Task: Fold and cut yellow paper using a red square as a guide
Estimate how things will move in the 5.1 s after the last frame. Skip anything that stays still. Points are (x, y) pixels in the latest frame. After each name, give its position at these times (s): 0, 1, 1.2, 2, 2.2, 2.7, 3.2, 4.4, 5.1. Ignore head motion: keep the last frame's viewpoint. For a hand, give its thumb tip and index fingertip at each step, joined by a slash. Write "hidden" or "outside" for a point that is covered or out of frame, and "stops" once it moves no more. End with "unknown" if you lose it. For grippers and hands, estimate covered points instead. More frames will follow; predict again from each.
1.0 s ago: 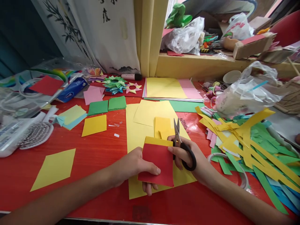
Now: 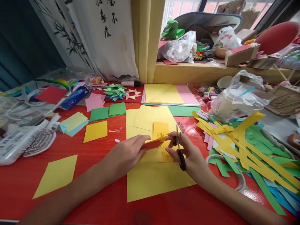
red paper square: (152, 146) (156, 148) (158, 149) (156, 153) (154, 150) (135, 130) (141, 137) stops
black-handled scissors: (180, 150) (182, 145) (187, 143) (186, 149) (186, 150) (175, 162) stops
folded yellow paper stack: (157, 141) (171, 145) (173, 141) (173, 143) (171, 142) (151, 123) (158, 129) stops
left hand: (145, 147)/(150, 141) (151, 144)/(146, 135) (154, 146)/(148, 135) (165, 162)/(165, 166) (162, 157)/(162, 165) (144, 138)/(147, 144) (151, 146)/(153, 151) (151, 146)/(154, 154) (152, 147)/(155, 156)
right hand: (167, 147)/(168, 137) (170, 146)/(174, 141) (174, 143)/(176, 139) (172, 149)/(174, 142) (172, 150)/(175, 143) (164, 168)/(163, 166) (164, 170)/(161, 166) (162, 170)/(162, 168) (160, 169)/(163, 170)

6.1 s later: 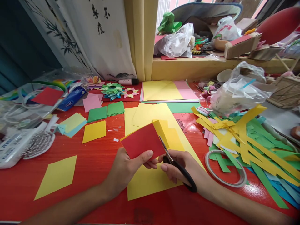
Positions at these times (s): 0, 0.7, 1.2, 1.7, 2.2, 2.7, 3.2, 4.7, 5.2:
red paper square: (142, 142) (144, 144) (146, 146) (148, 146) (149, 147) (150, 148) (151, 151) (149, 149) (146, 143)
black-handled scissors: (174, 162) (174, 163) (175, 162) (176, 162) (175, 161) (178, 160) (178, 160) (178, 152) (176, 135)
folded yellow paper stack: (158, 130) (160, 131) (161, 132) (163, 133) (163, 135) (165, 135) (146, 140) (149, 133) (141, 132)
left hand: (153, 150)/(157, 161) (155, 153)/(158, 164) (157, 154)/(159, 165) (157, 156)/(159, 166) (158, 156)/(159, 168) (161, 157)/(162, 171) (165, 160)/(165, 173) (158, 156)/(159, 165) (156, 150)/(156, 159)
right hand: (159, 167)/(163, 168) (157, 166)/(165, 168) (156, 167)/(168, 170) (157, 165)/(170, 170) (158, 163)/(168, 170) (158, 162)/(170, 169) (158, 160)/(169, 168) (162, 153)/(166, 153) (179, 137)/(177, 134)

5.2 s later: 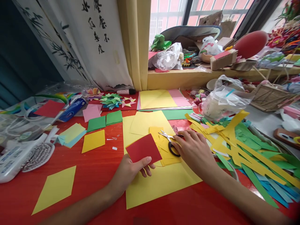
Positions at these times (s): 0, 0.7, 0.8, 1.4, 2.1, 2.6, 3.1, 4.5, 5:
red paper square: (143, 151) (151, 151) (151, 152) (152, 150) (153, 149) (153, 149) (154, 149) hidden (38, 112)
folded yellow paper stack: (138, 140) (164, 146) (165, 145) (165, 144) (166, 143) (166, 143) (167, 143) (173, 125) (171, 129)
left hand: (152, 156)/(153, 165) (147, 151)/(145, 149) (146, 151)/(144, 147) (143, 146)/(141, 135) (141, 147)/(143, 136) (141, 148)/(142, 140) (142, 149)/(142, 139) unknown
right hand: (174, 143)/(172, 140) (161, 155)/(166, 159) (161, 155)/(167, 158) (162, 152)/(164, 156) (164, 149)/(163, 153) (164, 150)/(161, 153) (164, 149)/(162, 153) (180, 134)/(181, 138) (175, 137)/(182, 150)

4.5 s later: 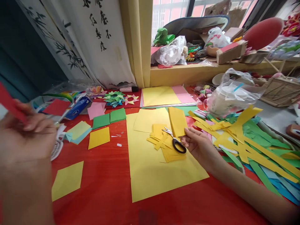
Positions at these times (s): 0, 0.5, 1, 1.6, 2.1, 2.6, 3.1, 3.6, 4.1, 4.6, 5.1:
red paper square: hidden (48, 111) (57, 110) stops
black-handled scissors: (175, 141) (175, 141) (175, 141) (175, 141) (171, 137) (177, 139) (190, 127) (197, 128) stops
folded yellow paper stack: (178, 122) (176, 126) (165, 135) (154, 143) (97, 137) stops
bunch of yellow paper scraps: (162, 139) (162, 139) (162, 139) (162, 139) (162, 139) (165, 139) (168, 139) (172, 140) (175, 137) (176, 139) (181, 135)
right hand: (185, 130)/(185, 135) (179, 133)/(186, 147) (176, 137)/(181, 146) (166, 154)/(163, 156) (172, 145)/(170, 142) (180, 142)/(177, 131) (191, 130)/(189, 124) (176, 143)/(172, 132) (181, 132)/(178, 124) (182, 133)/(179, 128) (184, 131)/(181, 124)

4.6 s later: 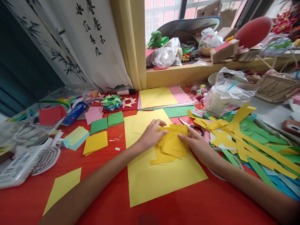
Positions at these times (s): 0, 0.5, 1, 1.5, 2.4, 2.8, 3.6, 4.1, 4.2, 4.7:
bunch of yellow paper scraps: (173, 140) (178, 135) (176, 138) (180, 133) (176, 144) (178, 143) (182, 140) stops
rectangular yellow paper offcut: (163, 157) (163, 157) (163, 157) (163, 157) (163, 157) (163, 157) (167, 169) (167, 169) (167, 169) (164, 173)
left hand: (167, 130)/(167, 128) (171, 134)/(169, 133) (173, 132)/(172, 130) (161, 161)/(158, 153) (176, 138)/(174, 135) (173, 136)/(173, 130) (167, 158)/(164, 154) (165, 156)/(166, 153) (165, 156)/(166, 154) (166, 168)/(168, 153)
right hand: (180, 134)/(176, 129) (181, 131)/(178, 125) (186, 126)/(174, 127) (186, 129)/(185, 127) (177, 137)/(173, 131) (178, 136)/(177, 136) (183, 132)/(178, 126) (184, 132)/(183, 130) stops

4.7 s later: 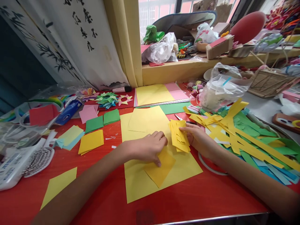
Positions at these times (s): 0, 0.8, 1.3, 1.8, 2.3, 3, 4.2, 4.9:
bunch of yellow paper scraps: (180, 135) (180, 134) (173, 133) (171, 131) (161, 123) (168, 125) (171, 129) (168, 131)
rectangular yellow paper offcut: (160, 168) (163, 157) (176, 146) hidden hidden hidden hidden hidden
left hand: (163, 163)/(165, 149) (162, 148)/(158, 145) (173, 134)/(169, 134) (168, 124)/(166, 125) (161, 123)/(157, 118) (163, 126)/(162, 118) (164, 133)/(165, 123) (161, 127)/(160, 116)
right hand: (179, 130)/(180, 128) (180, 127)/(178, 123) (175, 130)/(172, 126) (173, 134)/(170, 126) (174, 128)/(172, 122) (175, 130)/(170, 123) (178, 133)/(176, 120) (177, 140)/(173, 132)

